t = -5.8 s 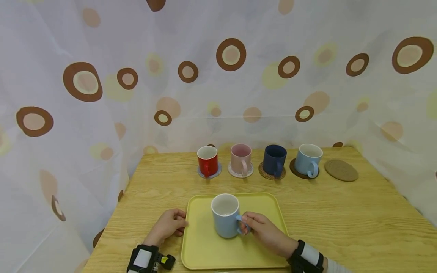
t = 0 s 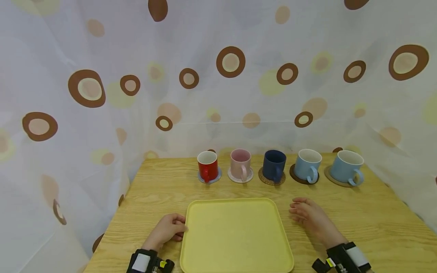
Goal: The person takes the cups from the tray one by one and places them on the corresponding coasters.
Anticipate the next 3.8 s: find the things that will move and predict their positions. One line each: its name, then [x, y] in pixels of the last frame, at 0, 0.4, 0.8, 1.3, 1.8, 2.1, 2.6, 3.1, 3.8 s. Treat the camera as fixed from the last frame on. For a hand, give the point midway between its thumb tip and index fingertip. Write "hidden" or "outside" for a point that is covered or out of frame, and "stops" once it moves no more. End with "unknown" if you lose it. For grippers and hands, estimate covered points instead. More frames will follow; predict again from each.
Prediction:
yellow plastic tray: [236, 234] [236, 234] [229, 233] [201, 235] [179, 235] [175, 234] [176, 235] [157, 238] hidden
left hand: [193, 221] [193, 221] [187, 222] [161, 230] [138, 245] [133, 237] [136, 222] [110, 246] unknown
right hand: [296, 198] [281, 213] [273, 215] [248, 214] [226, 211] [232, 225] [233, 238] [216, 221] unknown

